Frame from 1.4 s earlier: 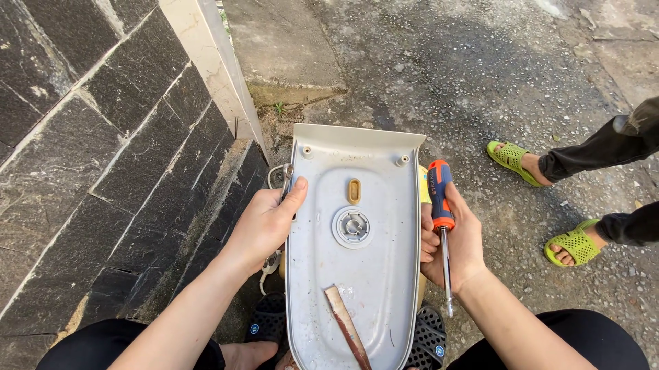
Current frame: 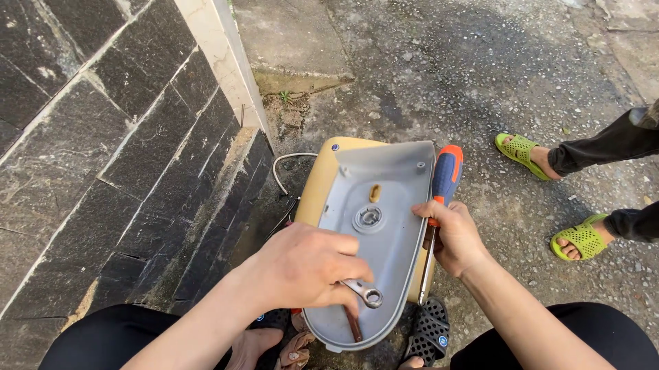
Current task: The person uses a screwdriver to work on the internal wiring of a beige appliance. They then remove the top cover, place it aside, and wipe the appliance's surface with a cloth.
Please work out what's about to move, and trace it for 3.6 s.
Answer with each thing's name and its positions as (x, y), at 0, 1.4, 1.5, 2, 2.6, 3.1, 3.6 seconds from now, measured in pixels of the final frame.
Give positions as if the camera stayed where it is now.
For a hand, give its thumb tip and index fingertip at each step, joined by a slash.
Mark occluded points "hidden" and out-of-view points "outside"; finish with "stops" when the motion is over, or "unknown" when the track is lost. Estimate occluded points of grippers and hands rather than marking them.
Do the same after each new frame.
beige appliance cover with dial: (373, 242) (381, 215) (382, 219) (336, 317) (343, 256) (370, 239) (516, 168)
orange and blue screwdriver: (439, 206) (465, 194) (468, 200) (436, 357) (476, 215) (437, 214) (604, 144)
metal wrench: (360, 292) (232, 156) (273, 197) (280, 203) (289, 211) (295, 212) hidden
pink cloth with orange cuffs: (297, 347) (297, 347) (297, 347) (297, 347) (297, 347) (297, 347) (304, 296)
left hand: (358, 313)/(360, 280) (253, 146)/(262, 158) (291, 172)/(287, 189) (338, 262)/(346, 277) (312, 213)/(314, 234) (308, 203)/(326, 227) (305, 324)/(305, 312)
right hand: (422, 212)/(425, 216) (437, 213)/(437, 211) (440, 220)/(439, 213) (415, 317)/(410, 302) (434, 218)/(436, 240) (402, 235)/(414, 231) (560, 176)/(549, 148)

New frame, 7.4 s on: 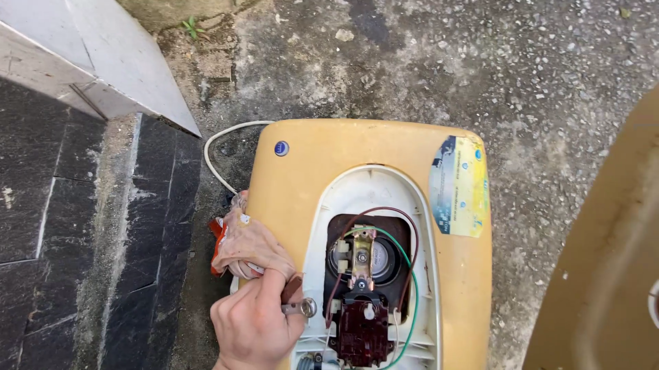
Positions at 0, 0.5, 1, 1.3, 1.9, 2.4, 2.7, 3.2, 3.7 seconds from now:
beige appliance cover with dial: hidden hidden outside outside outside outside outside outside (546, 344)
metal wrench: (299, 307) (291, 293) (217, 247) hidden outside (390, 328) outside outside outside
pink cloth with orange cuffs: (245, 243) (236, 253) outside hidden outside outside outside outside outside
left hand: (291, 295)/(290, 276) (282, 288)/(274, 280) (245, 260)/(249, 270) unknown

